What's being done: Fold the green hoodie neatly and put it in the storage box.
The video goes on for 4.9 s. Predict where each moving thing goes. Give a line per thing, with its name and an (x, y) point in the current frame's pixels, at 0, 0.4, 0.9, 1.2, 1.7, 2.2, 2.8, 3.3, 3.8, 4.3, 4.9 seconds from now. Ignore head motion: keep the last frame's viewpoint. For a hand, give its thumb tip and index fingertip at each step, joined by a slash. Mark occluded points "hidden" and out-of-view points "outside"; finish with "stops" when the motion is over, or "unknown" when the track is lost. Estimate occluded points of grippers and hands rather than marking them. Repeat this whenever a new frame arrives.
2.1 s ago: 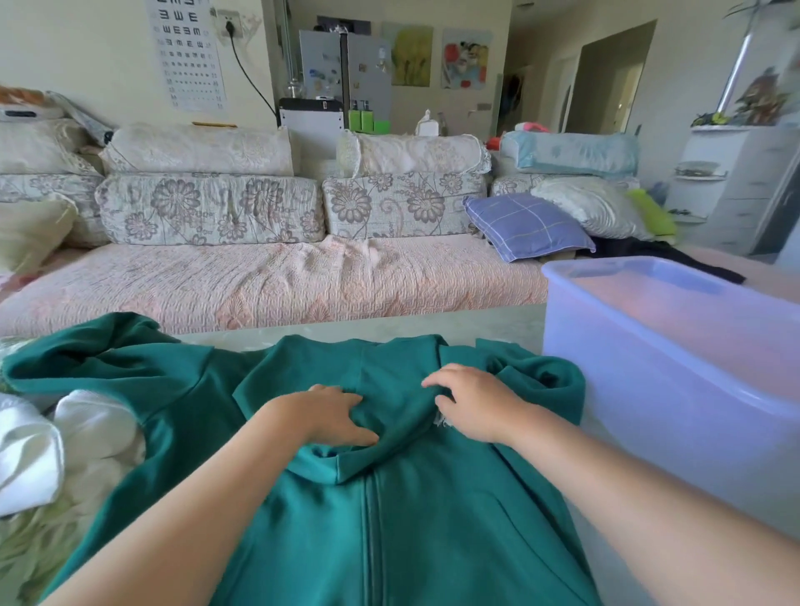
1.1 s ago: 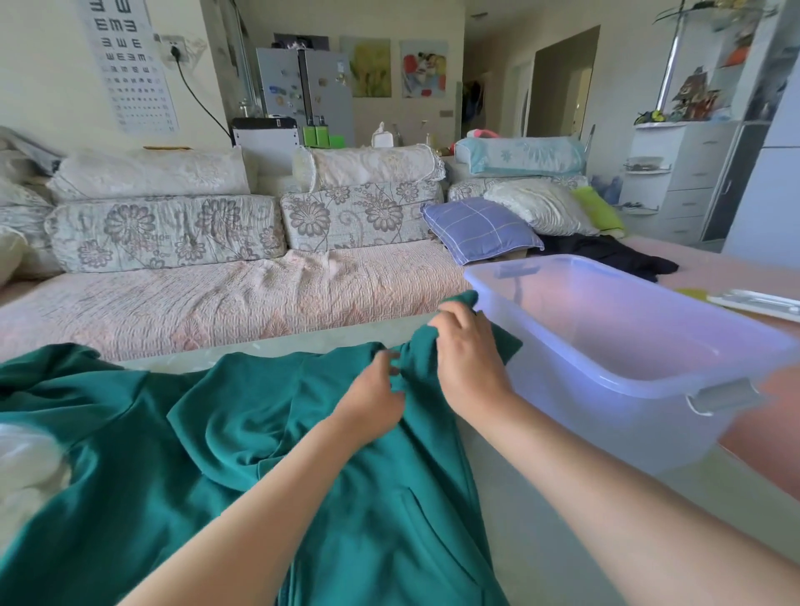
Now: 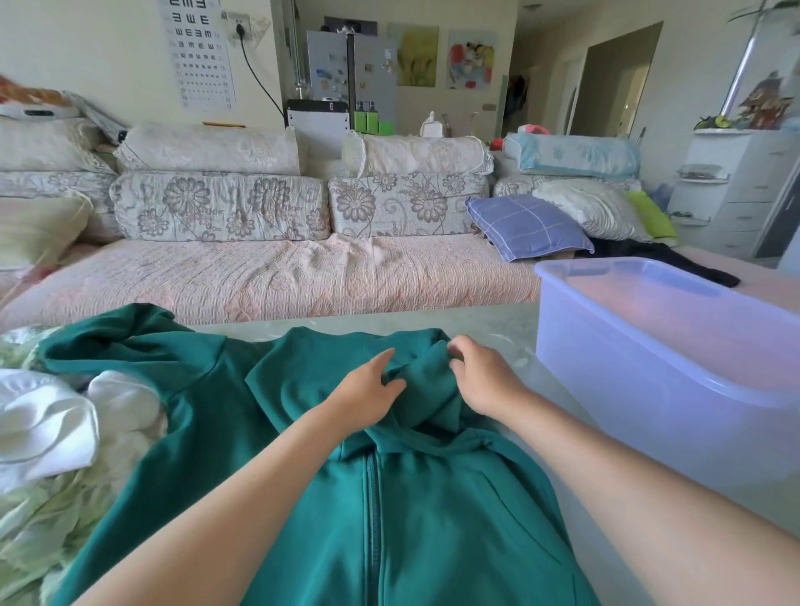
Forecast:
green zip hoodie: (369, 469) (366, 465) (369, 469) (367, 471) (369, 470) (369, 461) (381, 440) (397, 426) (401, 425) (382, 442) (372, 463)
left hand: (402, 379)/(393, 345) (317, 378)/(328, 366) (389, 402)/(390, 387) (371, 344)/(361, 339) (300, 392)/(356, 356) (280, 351)/(284, 342) (420, 331)/(429, 310) (443, 292)/(431, 302) (426, 312)/(445, 319) (422, 353)/(423, 348) (316, 399)/(340, 371)
right hand: (453, 361)/(447, 356) (440, 394)/(425, 375) (445, 386)/(448, 372) (403, 338)/(389, 286) (448, 393)/(417, 373) (443, 327)/(433, 298) (455, 355)/(458, 345) (445, 375)/(453, 356) (447, 378)/(458, 376) (434, 377)/(437, 345) (491, 419)/(464, 376)

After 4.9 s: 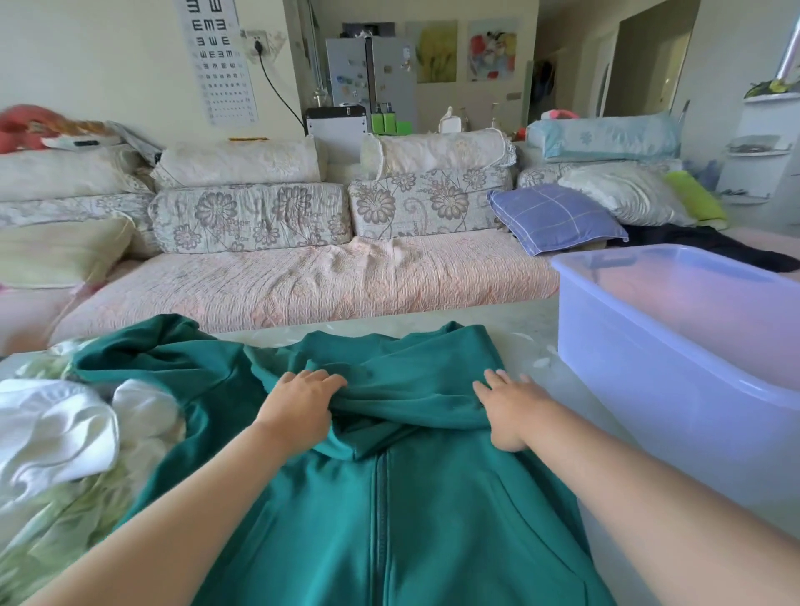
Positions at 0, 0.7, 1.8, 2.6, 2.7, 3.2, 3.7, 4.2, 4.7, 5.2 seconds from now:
green zip hoodie: (381, 469) (357, 480) (357, 482) (332, 478) (318, 489) (271, 489) (272, 484) (279, 469) (360, 455) (380, 460)
left hand: (323, 404)/(348, 375) (268, 476)/(276, 476) (318, 421)/(313, 380) (240, 387)/(232, 366) (204, 381)/(195, 365) (70, 387)/(72, 357) (90, 381)/(93, 368) (163, 317)/(204, 287) (321, 416)/(326, 346) (337, 388)/(350, 366)
right hand: (504, 424)/(477, 378) (455, 431)/(390, 400) (360, 401)/(363, 378) (274, 409)/(260, 375) (227, 429)/(225, 402) (113, 395)/(139, 371) (153, 401)/(121, 395) (238, 310)/(218, 331) (390, 323)/(389, 312) (412, 359)/(404, 354)

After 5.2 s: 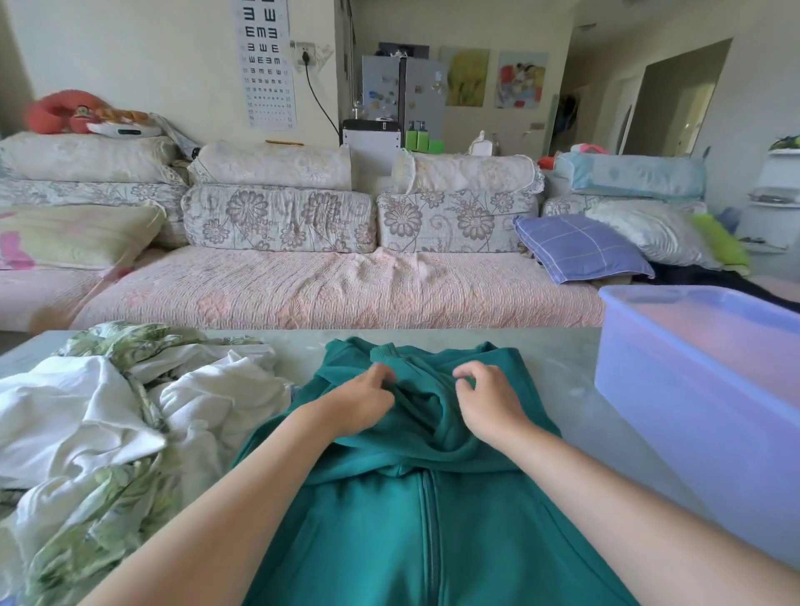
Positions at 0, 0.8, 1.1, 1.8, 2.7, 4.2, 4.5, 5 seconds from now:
green zip hoodie: (425, 475) (427, 487) (427, 493) (424, 505) (366, 474) (427, 488) stops
left hand: (387, 398)/(398, 376) (407, 446)/(390, 426) (335, 435)/(370, 435) (317, 421)/(331, 435) (232, 392)/(243, 356) (394, 348)/(396, 346) (385, 405)/(380, 371) (331, 438)/(344, 398)
right hand: (463, 376)/(452, 369) (519, 394)/(531, 366) (504, 433)/(448, 405) (423, 437)/(457, 469) (316, 336)/(317, 314) (507, 380)/(508, 373) (504, 412)/(498, 373) (503, 483)/(456, 417)

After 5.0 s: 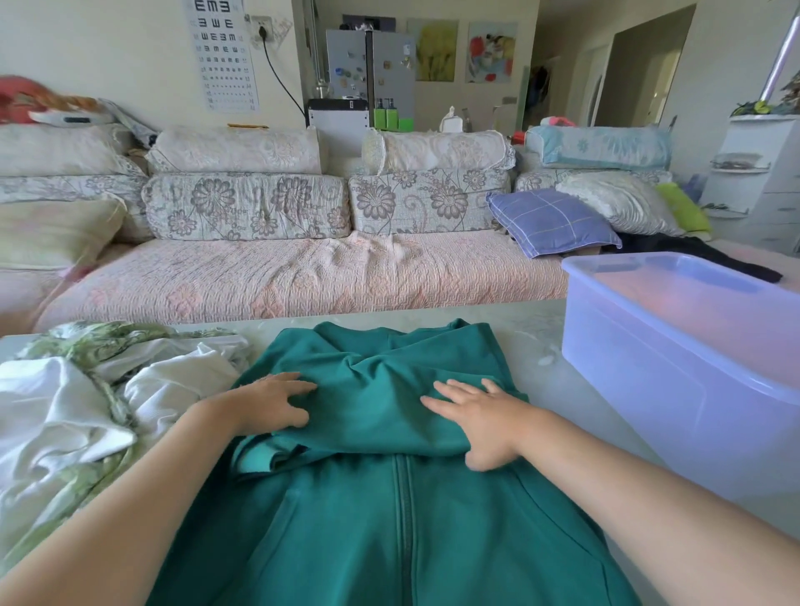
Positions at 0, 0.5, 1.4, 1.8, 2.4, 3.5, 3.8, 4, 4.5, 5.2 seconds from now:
green zip hoodie: (398, 462) (379, 479) (299, 458) (285, 462) (250, 508) (212, 524) (212, 524) (212, 524) (212, 524) (253, 464)
pile of white and patterned clothes: (112, 412) (112, 412) (112, 412) (112, 412) outside (35, 442) (82, 436) (90, 434) (67, 425) (65, 431)
left hand: (303, 422)/(316, 383) (231, 387)/(256, 379) (237, 390)/(239, 355) (206, 380)/(221, 365) (69, 477)/(105, 421) (143, 496)/(165, 456) outside/(16, 427) outside/(15, 432) (48, 420)/(88, 398) (208, 408)/(201, 451)
right hand: (472, 451)/(426, 393) (467, 384)/(407, 367) (281, 357)/(287, 356) (262, 361)/(261, 331) (196, 422)/(199, 399) (168, 453)/(193, 421) (142, 454)/(194, 412) (152, 423)/(163, 403) (102, 400)/(97, 399) (263, 375)/(245, 356)

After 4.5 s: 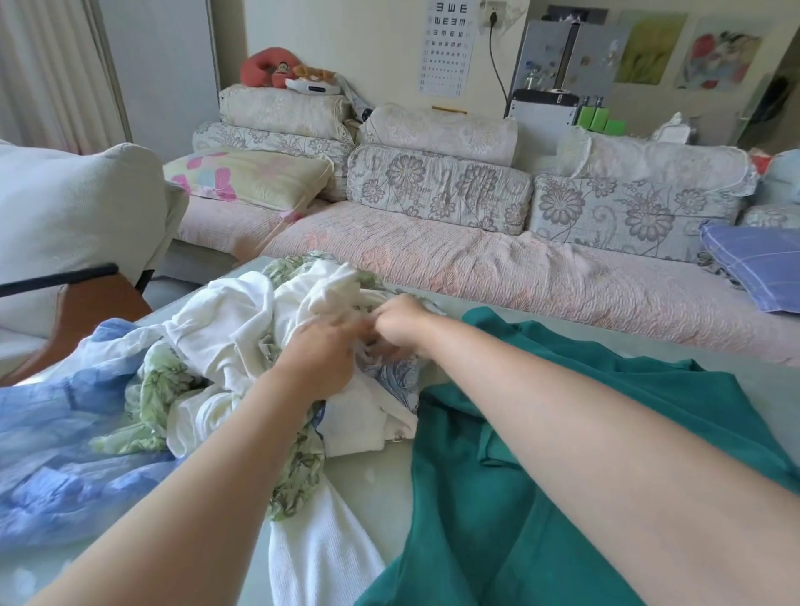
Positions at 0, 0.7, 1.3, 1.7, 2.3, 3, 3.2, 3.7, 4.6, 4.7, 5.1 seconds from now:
green zip hoodie: (531, 494) (587, 456) (636, 454) (731, 487) (690, 459) (668, 444) (679, 451) (644, 431) outside outside outside
pile of white and patterned clothes: (319, 344) (290, 345) stops
left hand: (350, 339)/(374, 330) (461, 373)/(447, 410) (535, 390)/(519, 379) (650, 440)/(676, 428) (628, 424)/(621, 392) (631, 435)/(594, 371) (619, 420)/(593, 375) (562, 364)/(570, 355) (556, 451)/(519, 401) (548, 489)/(498, 426) (509, 483)/(506, 481)
right hand: (379, 335)/(370, 332) (494, 356)/(473, 331) (567, 317)/(548, 315) (664, 393)/(622, 386) (584, 313)/(578, 300) (589, 326)/(587, 309) (611, 366)/(604, 347) (594, 336)/(579, 316) (605, 460)/(587, 408) (602, 520)/(586, 457) outside/(554, 525)

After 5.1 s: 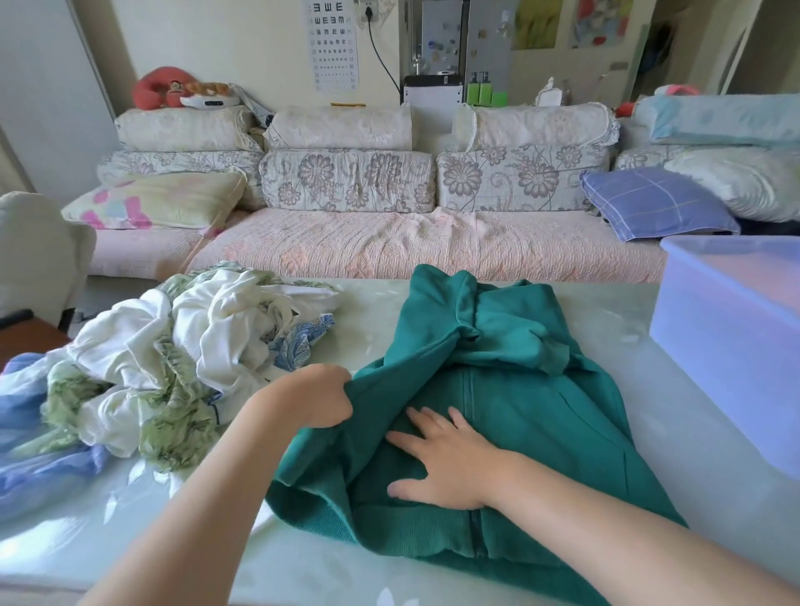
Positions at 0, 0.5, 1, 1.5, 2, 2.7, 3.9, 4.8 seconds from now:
green zip hoodie: (462, 400) (481, 407) (479, 431) (475, 459) (483, 449) (483, 440) (477, 440) (504, 446)
left hand: (337, 403)/(341, 404) (423, 449)/(441, 442) (413, 451)/(390, 400) (376, 544)/(385, 537) (422, 389)/(416, 375) (431, 442)/(393, 374) outside/(387, 544) (465, 497)/(463, 434)
right hand: (391, 487)/(389, 429) (439, 413)/(446, 423) (503, 405)/(495, 394) (514, 480)/(484, 393) (468, 351)/(471, 357) (453, 347)/(439, 320) (418, 574)/(436, 513) (489, 532)/(464, 478)

